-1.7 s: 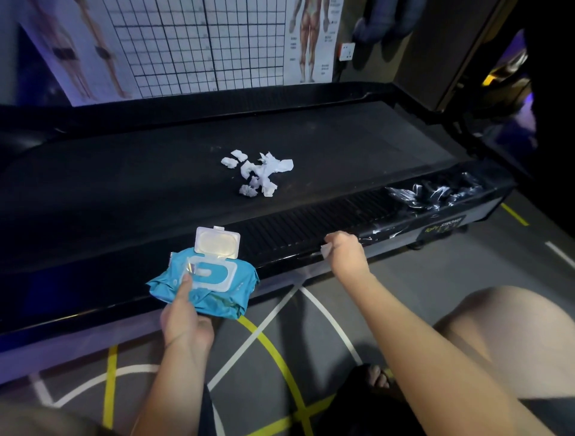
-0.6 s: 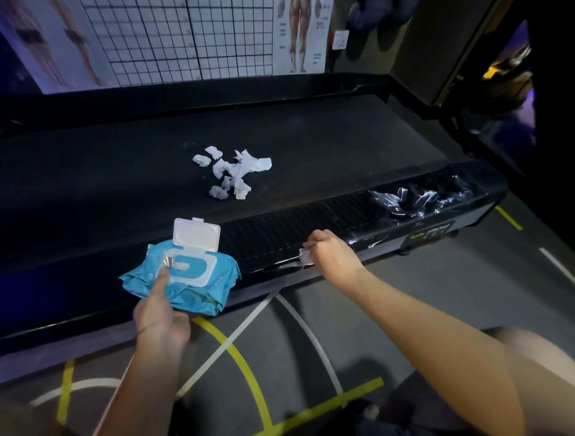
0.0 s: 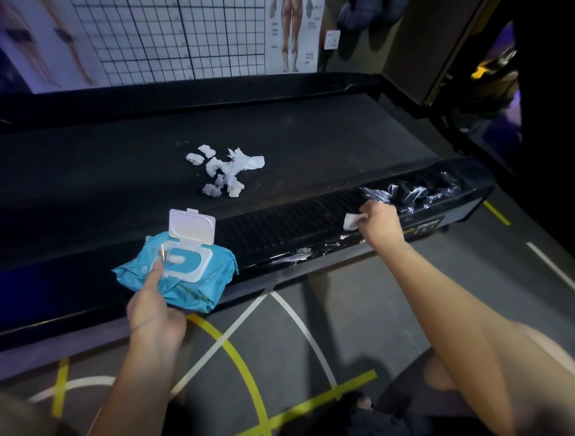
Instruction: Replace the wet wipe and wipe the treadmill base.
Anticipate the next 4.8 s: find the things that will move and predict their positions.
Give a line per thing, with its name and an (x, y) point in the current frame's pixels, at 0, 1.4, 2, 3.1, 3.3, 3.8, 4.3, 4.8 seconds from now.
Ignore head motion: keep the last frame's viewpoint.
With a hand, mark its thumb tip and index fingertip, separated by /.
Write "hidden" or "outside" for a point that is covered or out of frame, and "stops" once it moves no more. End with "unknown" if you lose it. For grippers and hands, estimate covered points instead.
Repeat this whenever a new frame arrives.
teal wet wipe pack: (178, 270) (145, 287) (162, 293) (186, 270) (192, 263) (212, 229) (239, 207) (208, 202)
small crumpled wet wipe: (353, 221) (299, 233) (280, 280) (282, 272) (289, 266) (333, 271) (301, 284) (298, 264)
left hand: (165, 256)/(164, 252) (131, 277)/(128, 276) (148, 283)/(146, 281) (175, 257)/(173, 257) (182, 252)/(179, 252) (204, 218)/(202, 219) (238, 189)/(233, 187) (205, 185)/(209, 179)
right hand: (369, 220)/(364, 213) (301, 235)/(301, 227) (292, 280)/(281, 277) (276, 278)/(282, 275) (288, 269)/(292, 267) (331, 275)/(340, 277) (302, 287)/(303, 288) (295, 266)/(297, 267)

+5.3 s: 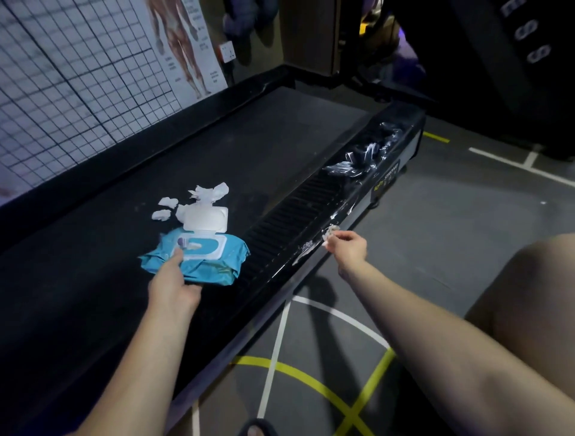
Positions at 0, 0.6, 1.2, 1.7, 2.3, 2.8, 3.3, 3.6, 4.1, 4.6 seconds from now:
teal wet wipe pack: (197, 254) (208, 254) (202, 255) (207, 253) (213, 254) (217, 249) (215, 246) (210, 249) (215, 245) (222, 246)
small crumpled wet wipe: (331, 234) (307, 265) (313, 244) (331, 241) (305, 253) (328, 230) (304, 237) (323, 223) (302, 251) (331, 220)
left hand: (188, 244)/(188, 240) (196, 241)/(195, 237) (193, 244)/(190, 240) (198, 241)/(194, 238) (206, 240)/(200, 238) (209, 236)/(203, 233) (206, 235)/(200, 232) (202, 236)/(196, 233) (205, 233)/(200, 230) (215, 234)/(209, 230)
right hand: (327, 242)/(329, 239) (308, 271)/(312, 272) (310, 248)/(314, 248) (330, 242)/(333, 245) (310, 258)/(308, 255) (332, 233)/(330, 231) (298, 253)/(298, 239) (324, 236)/(320, 226) (289, 272)/(282, 259) (332, 232)/(327, 227)

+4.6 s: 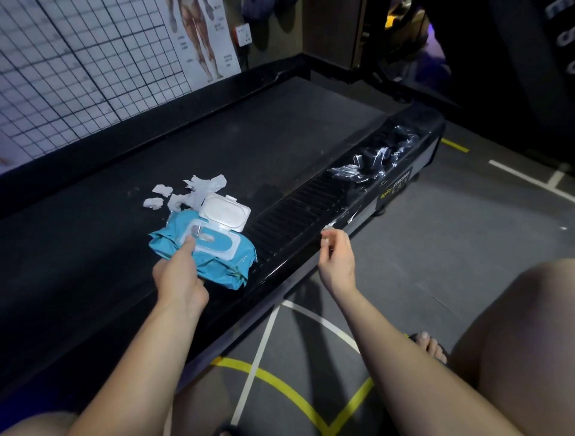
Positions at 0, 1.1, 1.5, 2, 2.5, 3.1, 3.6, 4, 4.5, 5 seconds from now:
teal wet wipe pack: (205, 247) (262, 211) (232, 210) (219, 214) (236, 200) (255, 203) (261, 205) (256, 205) stops
small crumpled wet wipe: (328, 228) (371, 227) (356, 226) (328, 251) (330, 240) (339, 231) (354, 230) (353, 221) (366, 206) (371, 205)
left hand: (197, 235)/(192, 229) (253, 193)/(239, 190) (219, 190)/(211, 187) (208, 200)/(202, 198) (227, 183)/(210, 193) (246, 188)/(237, 185) (252, 189)/(244, 188) (248, 191)/(239, 190) (245, 189)/(232, 190) (243, 190)/(232, 191)
right hand: (327, 241)/(323, 235) (379, 231)/(373, 227) (369, 231)/(363, 226) (341, 247)/(338, 244) (331, 237)/(333, 237) (341, 225)/(344, 227) (349, 230)/(357, 231) (351, 222)/(354, 222) (368, 208)/(367, 205) (371, 206)/(374, 209)

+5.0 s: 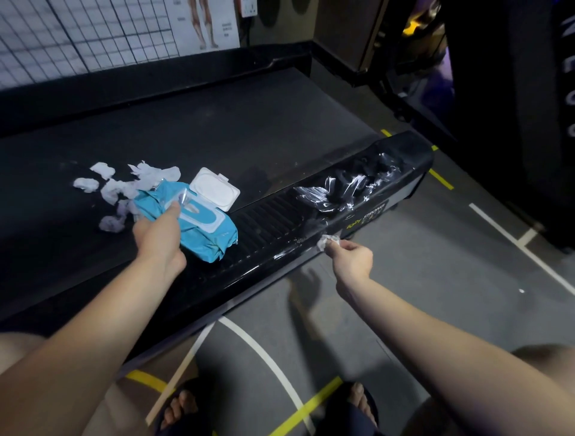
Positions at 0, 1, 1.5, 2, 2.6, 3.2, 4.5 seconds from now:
small crumpled wet wipe: (327, 242) (312, 248) (322, 243) (297, 256) (297, 240) (279, 239) (316, 252)
left hand: (178, 200)/(168, 197) (177, 200)/(174, 197) (172, 201)/(166, 199) (173, 199)/(168, 198) (170, 198)/(166, 195) (171, 197)/(167, 196) (185, 200)/(180, 202)
right hand: (327, 243)/(330, 247) (304, 248)/(310, 249) (316, 243)/(322, 248) (288, 257)/(296, 261) (297, 245)/(298, 241) (281, 259)/(271, 249) (322, 259)/(325, 258)

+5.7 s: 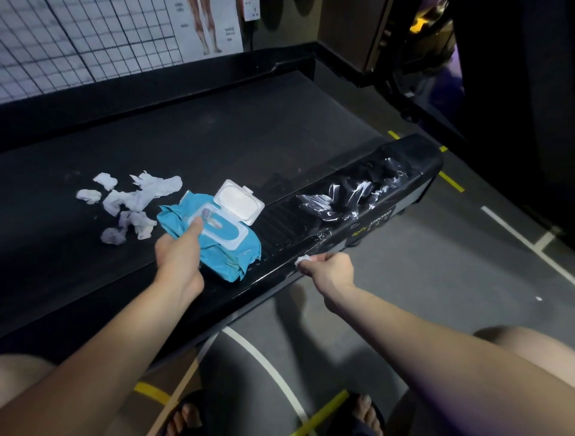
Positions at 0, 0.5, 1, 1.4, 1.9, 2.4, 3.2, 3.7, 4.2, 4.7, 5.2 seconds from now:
teal wet wipe pack: (211, 234) (199, 230) (200, 226) (202, 223) (175, 210) (75, 226) (262, 240) (251, 246) (230, 236) (241, 238) (180, 217)
small crumpled wet wipe: (303, 262) (329, 251) (288, 287) (331, 251) (309, 219) (255, 212) (161, 200) stops
white wet wipe sheet: hidden hidden hidden hidden hidden hidden hidden (263, 238) (287, 221) (292, 202) (346, 196)
left hand: (201, 217)/(198, 211) (189, 211)/(181, 207) (191, 205)/(181, 201) (193, 204)/(185, 200) (159, 190)/(146, 192) (49, 201)/(55, 206) (266, 210)/(269, 215) (251, 218)/(251, 221) (218, 205)/(215, 212) (227, 209)/(230, 215) (160, 188)/(155, 192)
right hand: (298, 263)/(305, 266) (325, 253)/(327, 265) (291, 287)/(292, 279) (320, 258)/(322, 255) (297, 226)/(308, 221) (171, 212)/(175, 195) (267, 236)/(269, 244) (273, 237)/(277, 256) (359, 177)/(353, 186) (301, 194)/(315, 174) (354, 190)/(342, 202)

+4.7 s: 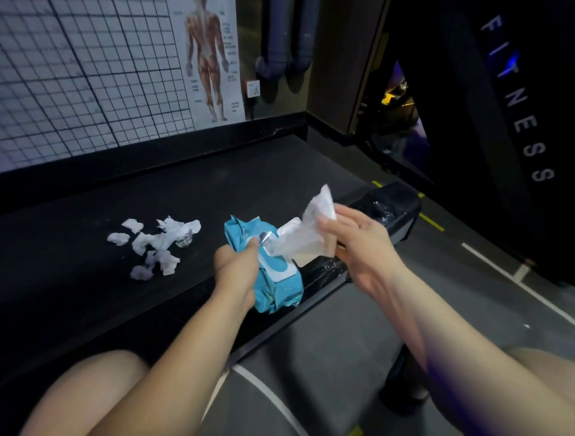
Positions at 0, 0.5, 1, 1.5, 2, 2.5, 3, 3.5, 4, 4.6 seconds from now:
teal wet wipe pack: (266, 263) (220, 246) (213, 255) (236, 258) (251, 246) (241, 227) (240, 221) (270, 215) (272, 208) (276, 214)
white wet wipe sheet: (310, 230) (350, 226) (336, 307) (323, 293) (356, 260) (338, 291) (284, 274) (311, 261) (335, 245) (330, 258)
left hand: (255, 239)/(257, 245) (208, 223)/(201, 227) (194, 228)/(185, 237) (227, 234)/(218, 238) (243, 225)/(240, 226) (232, 207)/(232, 203) (229, 200)/(224, 202) (259, 201)/(260, 199) (263, 193)/(263, 193) (268, 199)/(266, 200)
right hand: (318, 223)/(326, 209) (355, 222)/(347, 231) (332, 306)/(326, 309) (313, 272)/(323, 284) (354, 261)/(341, 263) (348, 287)/(350, 283) (291, 289)/(288, 281) (315, 273)/(313, 266) (337, 254)/(336, 251) (334, 266)/(332, 257)

